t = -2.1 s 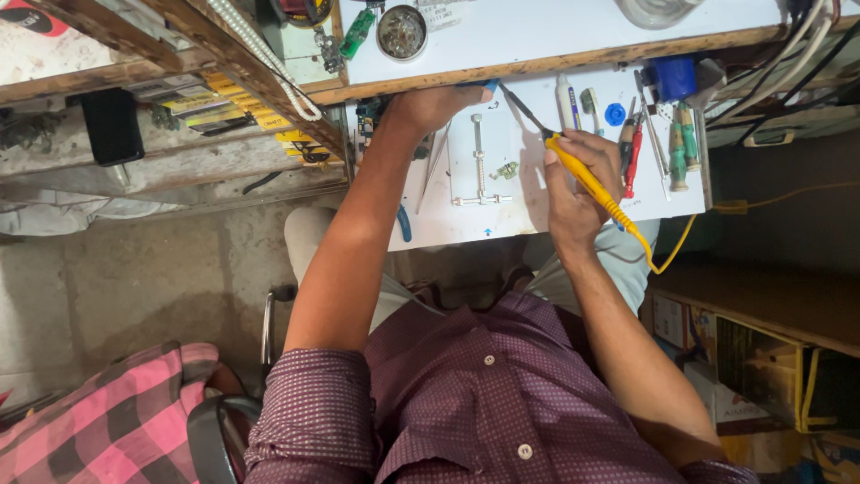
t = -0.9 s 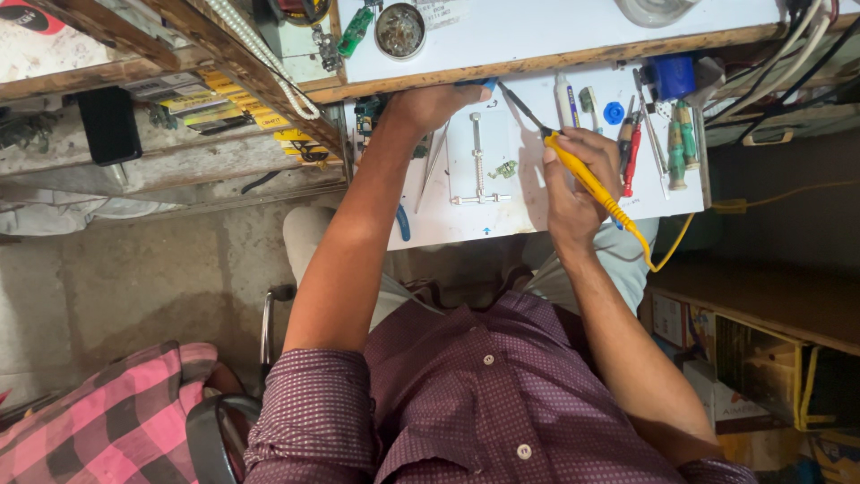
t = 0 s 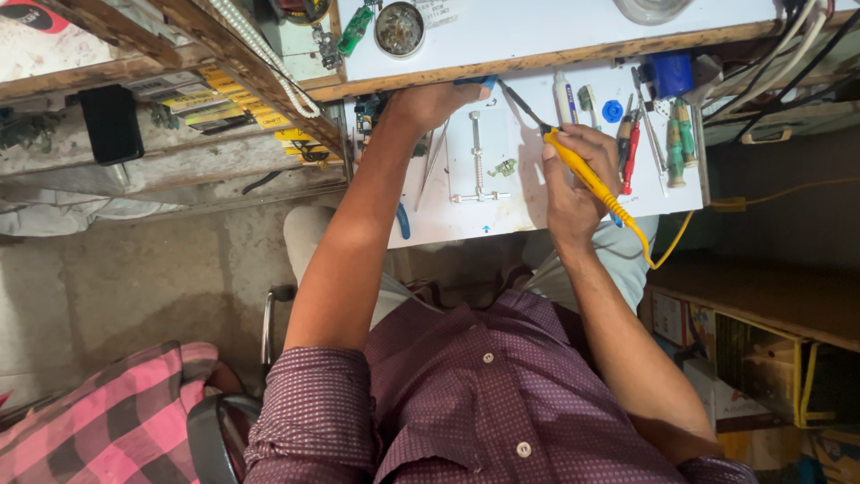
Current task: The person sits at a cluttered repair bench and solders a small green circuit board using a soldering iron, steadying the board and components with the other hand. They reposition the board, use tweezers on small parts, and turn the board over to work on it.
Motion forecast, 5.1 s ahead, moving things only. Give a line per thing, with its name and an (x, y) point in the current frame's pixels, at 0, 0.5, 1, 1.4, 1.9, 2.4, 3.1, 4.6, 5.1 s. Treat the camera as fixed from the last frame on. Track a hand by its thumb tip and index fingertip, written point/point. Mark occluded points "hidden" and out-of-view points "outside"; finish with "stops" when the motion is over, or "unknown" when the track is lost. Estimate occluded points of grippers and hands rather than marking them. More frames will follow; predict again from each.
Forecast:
yellow soldering iron: (574, 163) (576, 165) (610, 164) (710, 211) (769, 213) (761, 221) (755, 218) (739, 220) (732, 220)
metal tweezers: (429, 168) (429, 168) (429, 168) (429, 168) (429, 168) (429, 168) (468, 167) stops
left hand: (499, 88)/(488, 56) (502, 91)/(488, 56) (505, 90)/(486, 53) (467, 150)/(460, 122) (448, 161)/(443, 163) (440, 158)/(432, 158) (476, 171)/(474, 149) (469, 169)/(475, 158) (462, 170)/(473, 154)
right hand: (548, 150)/(560, 139) (549, 151)/(559, 140) (587, 154)/(599, 142) (698, 197)/(704, 196) (762, 197)/(766, 202) (753, 204)/(761, 209) (748, 201)/(756, 205) (733, 202)/(742, 207) (725, 204)/(732, 207)

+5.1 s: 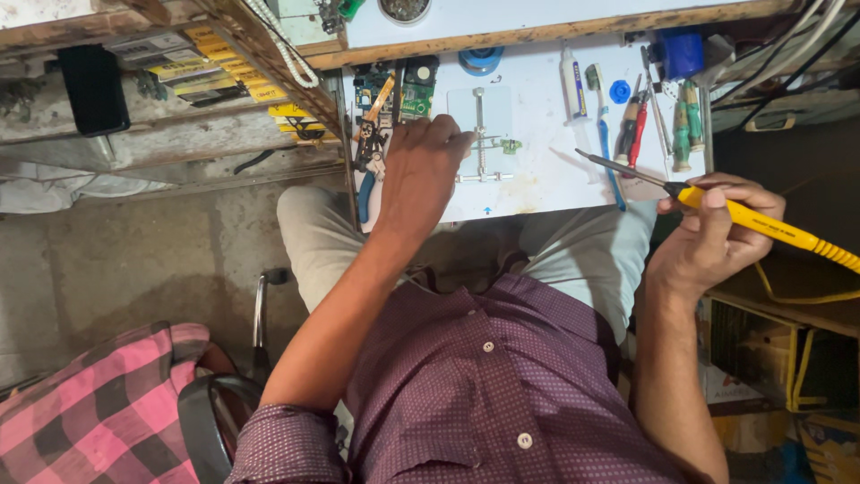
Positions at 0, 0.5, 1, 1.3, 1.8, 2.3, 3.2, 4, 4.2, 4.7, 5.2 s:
yellow soldering iron: (724, 208) (698, 203) (651, 200) (630, 195) (625, 193) (626, 191) stops
right hand: (718, 193)/(725, 196) (687, 184)/(696, 190) (622, 183)/(639, 185) (596, 181)/(614, 179) (591, 177)/(604, 177) stops

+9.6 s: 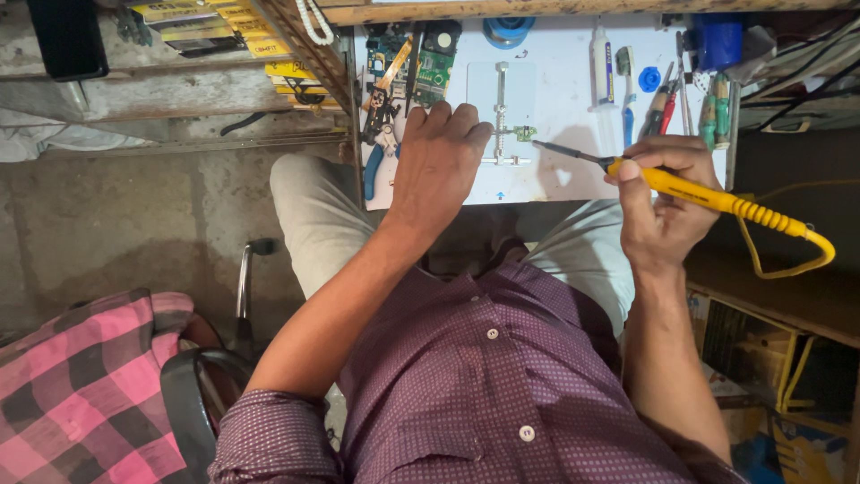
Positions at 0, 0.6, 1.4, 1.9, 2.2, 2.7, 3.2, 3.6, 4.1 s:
yellow soldering iron: (658, 180) (645, 177) (644, 176) (647, 177) (646, 174) (644, 174) (643, 173) (641, 174) (653, 174)
right hand: (626, 161)/(639, 165) (614, 161)/(629, 165) (612, 161)/(628, 163) (614, 161)/(629, 165) (616, 160)/(631, 162) (614, 158)/(627, 162) (612, 159)/(626, 161) (609, 158)/(623, 161) (621, 159)/(634, 162)

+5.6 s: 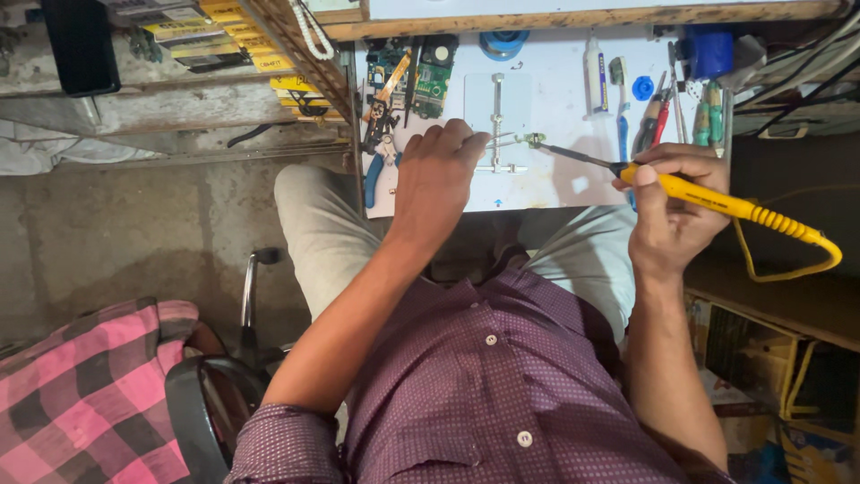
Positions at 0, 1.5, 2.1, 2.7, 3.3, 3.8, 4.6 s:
yellow soldering iron: (672, 186) (659, 186) (732, 202) (759, 208) (757, 207) (744, 205) (752, 209)
metal tweezers: (486, 142) (485, 142) (518, 136) (538, 140) (529, 134) (478, 109) (532, 149)
left hand: (472, 156)/(483, 136) (470, 153)/(484, 135) (515, 152)/(512, 128) (544, 154)/(525, 148) (521, 144)/(511, 136) (501, 130)/(481, 98) (530, 163)/(522, 150)
right hand: (646, 169)/(662, 171) (632, 168)/(646, 172) (717, 174)/(725, 184) (750, 184)/(760, 190) (751, 183)/(757, 194) (738, 182)/(745, 191) (746, 186)/(754, 195)

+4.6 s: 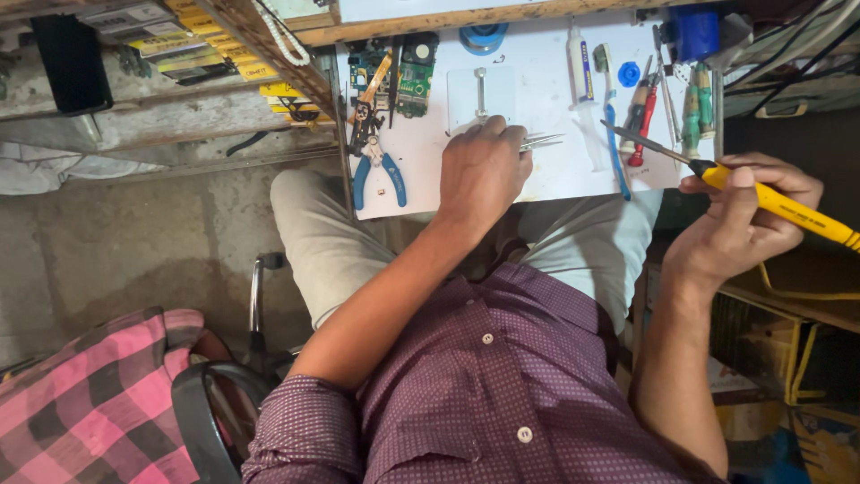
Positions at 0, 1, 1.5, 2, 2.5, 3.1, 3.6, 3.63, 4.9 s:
yellow soldering iron: (752, 192) (724, 187) (718, 185) (704, 184) (598, 192) (655, 196) (667, 206) (667, 206) (656, 203)
metal tweezers: (527, 142) (457, 136) (455, 104) (442, 135) (508, 181) (460, 138) (463, 132) stops
left hand: (525, 156)/(517, 144) (458, 144)/(448, 134) (439, 114)/(435, 106) (465, 141)/(448, 119) (510, 187)/(502, 166) (457, 136)/(453, 119) (474, 131)/(462, 125) (474, 131)/(463, 124) (486, 129)/(473, 126)
right hand: (745, 169)/(754, 177) (715, 165)/(727, 172) (705, 164)/(720, 168) (687, 162)/(705, 166) (570, 174)/(590, 168) (631, 178)/(648, 170) (643, 186)/(660, 180) (643, 186)/(659, 180) (633, 184)/(647, 180)

